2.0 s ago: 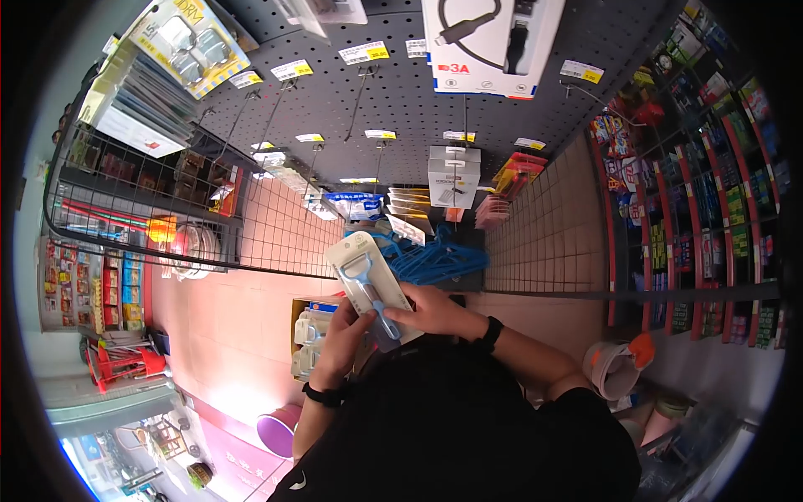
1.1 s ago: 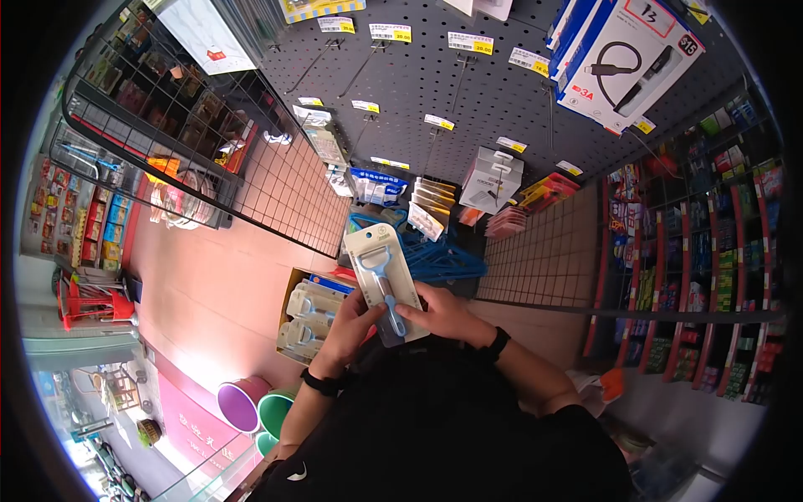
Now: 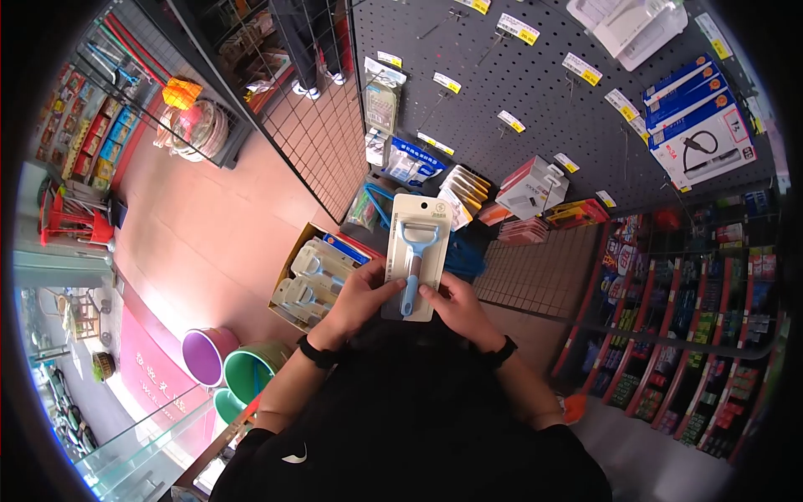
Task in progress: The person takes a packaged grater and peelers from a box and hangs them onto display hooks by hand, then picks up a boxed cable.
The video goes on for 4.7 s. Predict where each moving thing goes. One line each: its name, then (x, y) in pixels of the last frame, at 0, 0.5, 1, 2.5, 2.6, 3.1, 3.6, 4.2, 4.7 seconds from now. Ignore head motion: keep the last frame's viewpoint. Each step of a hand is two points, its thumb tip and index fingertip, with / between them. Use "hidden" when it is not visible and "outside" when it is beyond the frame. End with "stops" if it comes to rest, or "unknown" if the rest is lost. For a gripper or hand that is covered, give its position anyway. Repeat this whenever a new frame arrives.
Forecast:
packaged blue peeler: (415, 257) (394, 262) (373, 268) (338, 273) (336, 266) (306, 138) (311, 88) (356, 57) (392, 32)
left hand: (404, 279)/(406, 266) (391, 282)/(394, 269) (372, 286)/(377, 275) (345, 292)/(352, 285) (342, 288)/(349, 278) (314, 220)/(299, 179) (313, 167)/(299, 126) (336, 207)/(335, 190) (326, 308)/(330, 303)
right hand: (422, 290)/(417, 278) (410, 291)/(406, 281) (393, 300)/(394, 286) (370, 307)/(369, 294) (370, 300)/(368, 288) (336, 166)/(336, 151) (331, 110)/(327, 97) (359, 83)/(361, 81) (393, 61)/(400, 65)

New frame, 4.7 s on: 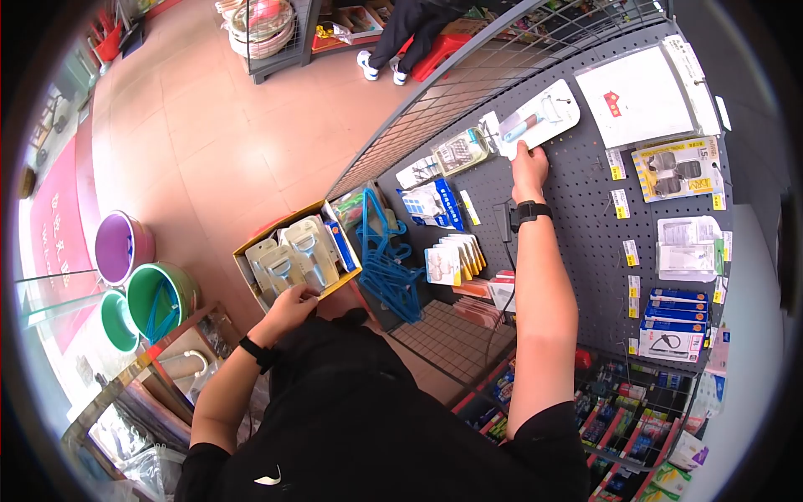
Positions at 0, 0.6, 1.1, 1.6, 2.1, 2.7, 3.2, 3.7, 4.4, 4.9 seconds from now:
packaged blue peeler: (282, 272) (282, 272) (281, 278) (324, 293) (403, 217) (499, 150) (512, 135) (520, 126) (538, 119) (538, 119)
left hand: (316, 301)/(316, 296) (295, 302)/(295, 300) (272, 269)/(266, 257) (312, 290)/(309, 284) (381, 251)/(370, 203) (460, 185)/(459, 138) (480, 167)/(477, 121) (468, 171)/(469, 136) (318, 281)/(315, 275) (298, 255)/(284, 243)
right hand: (520, 141)/(517, 144) (459, 193)/(464, 191) (344, 282)/(344, 275) (334, 306)/(332, 286) (397, 243)/(393, 232) (495, 172)/(494, 157) (511, 153)/(511, 140) (523, 140)/(519, 136) (504, 165)/(513, 157) (365, 289)/(363, 283)

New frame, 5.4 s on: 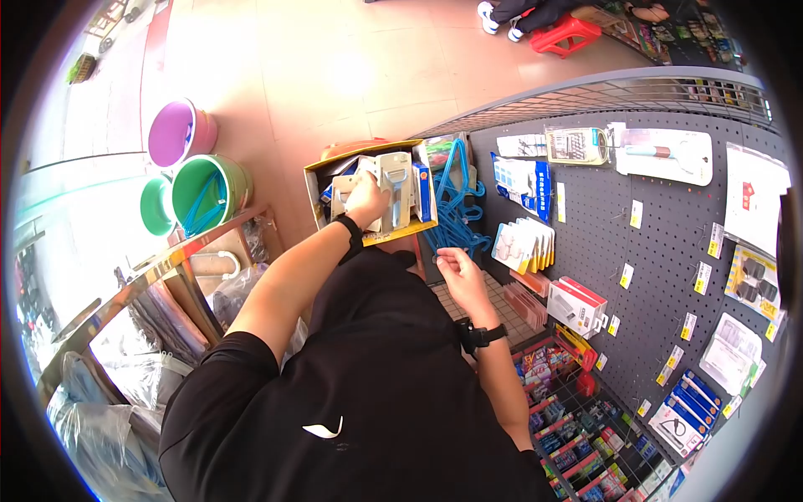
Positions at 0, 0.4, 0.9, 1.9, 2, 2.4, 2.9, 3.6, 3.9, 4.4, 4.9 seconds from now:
packaged blue peeler: (395, 190) (398, 188) (418, 207) (647, 156) (639, 153) (640, 145) (657, 147) (668, 148) stops
packaged blue peeler: (348, 197) (348, 197) hidden hidden hidden hidden hidden (349, 203) (364, 203) (447, 219) (609, 204)
left hand: (388, 192)/(374, 184) (388, 198)/(383, 196) (395, 201)/(398, 198) (635, 193)/(646, 143) (626, 185)/(644, 139) (633, 178)/(649, 136) (625, 177)/(632, 139) (343, 222)/(326, 208) (346, 217)/(343, 215) (428, 220)/(427, 215) (592, 222)/(616, 193)

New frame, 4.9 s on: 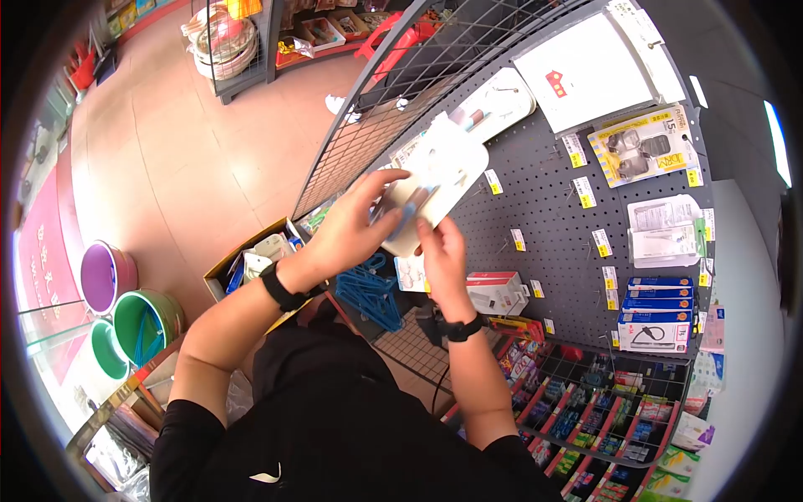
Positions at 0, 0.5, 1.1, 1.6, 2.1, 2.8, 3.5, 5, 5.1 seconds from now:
packaged blue peeler: (427, 188) (454, 126) (477, 116) (482, 111) stops
packaged green peeler: hidden hidden hidden hidden (256, 284) (271, 278) (307, 276) (362, 278) (361, 279)
left hand: (397, 211)/(405, 175) (436, 161)/(447, 122) (465, 144)/(470, 115) (397, 209)/(401, 198) (258, 316)/(257, 313) (268, 303)/(253, 294) (293, 293)/(299, 291) (345, 305)/(355, 288) (346, 307)/(355, 288)
right hand: (421, 219)/(416, 209) (451, 157)/(444, 149) (470, 139)/(457, 140) (452, 185)/(456, 173) (376, 306)/(372, 301) (360, 339)/(357, 332) (354, 326)/(351, 317) (376, 310)/(365, 307) (376, 310)/(363, 307)

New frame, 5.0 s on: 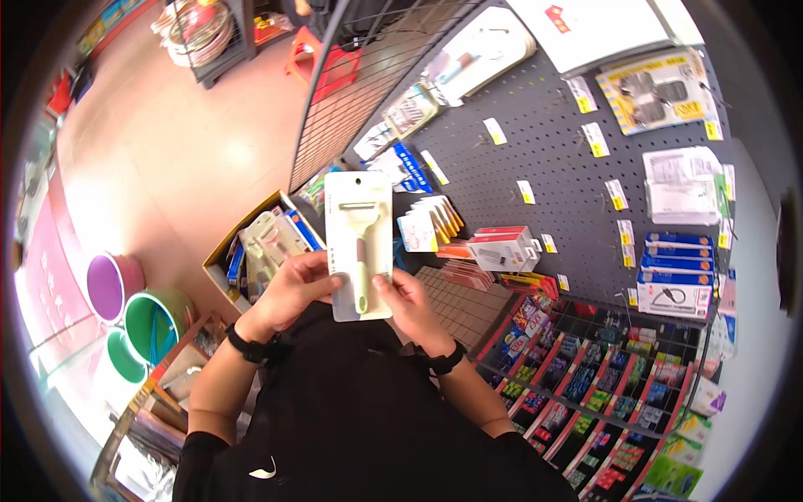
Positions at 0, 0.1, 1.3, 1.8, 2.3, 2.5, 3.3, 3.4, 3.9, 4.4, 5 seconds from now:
packaged green peeler: (359, 246) (359, 247) (356, 258) (348, 263) (342, 265) (337, 268) (393, 293) (412, 303) (456, 345) (466, 364) (460, 364)
left hand: (341, 279)/(352, 258) (342, 281)/(352, 259) (348, 296)/(356, 265) (344, 300)/(351, 269) (337, 302)/(343, 272) (330, 300)/(339, 274) (381, 323)/(389, 298) (399, 333)/(408, 308) (453, 376)/(457, 351) (468, 391)/(469, 368) (464, 391)/(465, 365)
right hand: (376, 280)/(365, 277) (376, 280)/(363, 278) (361, 307)/(359, 289) (356, 314)/(354, 294) (347, 316)/(349, 296) (341, 315)/(343, 299) (391, 341)/(390, 320) (410, 349)/(411, 325) (442, 378)/(437, 360) (451, 392)/(445, 373) (442, 392)/(440, 374)

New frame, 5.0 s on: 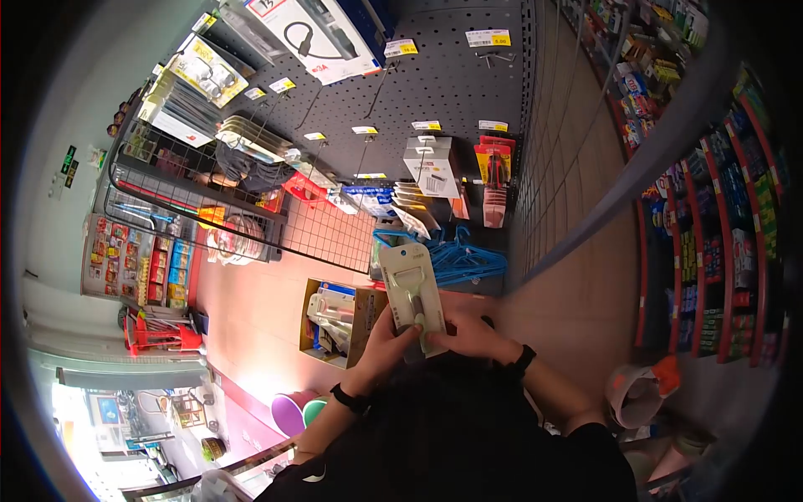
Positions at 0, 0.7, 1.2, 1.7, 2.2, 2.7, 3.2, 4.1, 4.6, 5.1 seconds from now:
packaged green peeler: (415, 301) (411, 304) (409, 304) (399, 305) (399, 305) (398, 306) (396, 303) (332, 288) (306, 276) (300, 270)
left hand: (420, 327)/(412, 299) (413, 332)/(408, 306) (409, 336)/(401, 307) (402, 334)/(394, 307) (400, 334)/(393, 309) (399, 335)/(393, 310) (394, 333)/(390, 308) (330, 308)/(335, 292) (295, 294)/(301, 286) (290, 288)/(298, 274)
right hand: (430, 340)/(425, 323) (425, 347)/(421, 331) (424, 343)/(423, 330) (416, 342)/(415, 329) (419, 343)/(414, 327) (415, 343)/(412, 330) (413, 340)/(409, 327) (345, 312)/(345, 305) (322, 301)/(323, 296) (309, 295)/(315, 292)

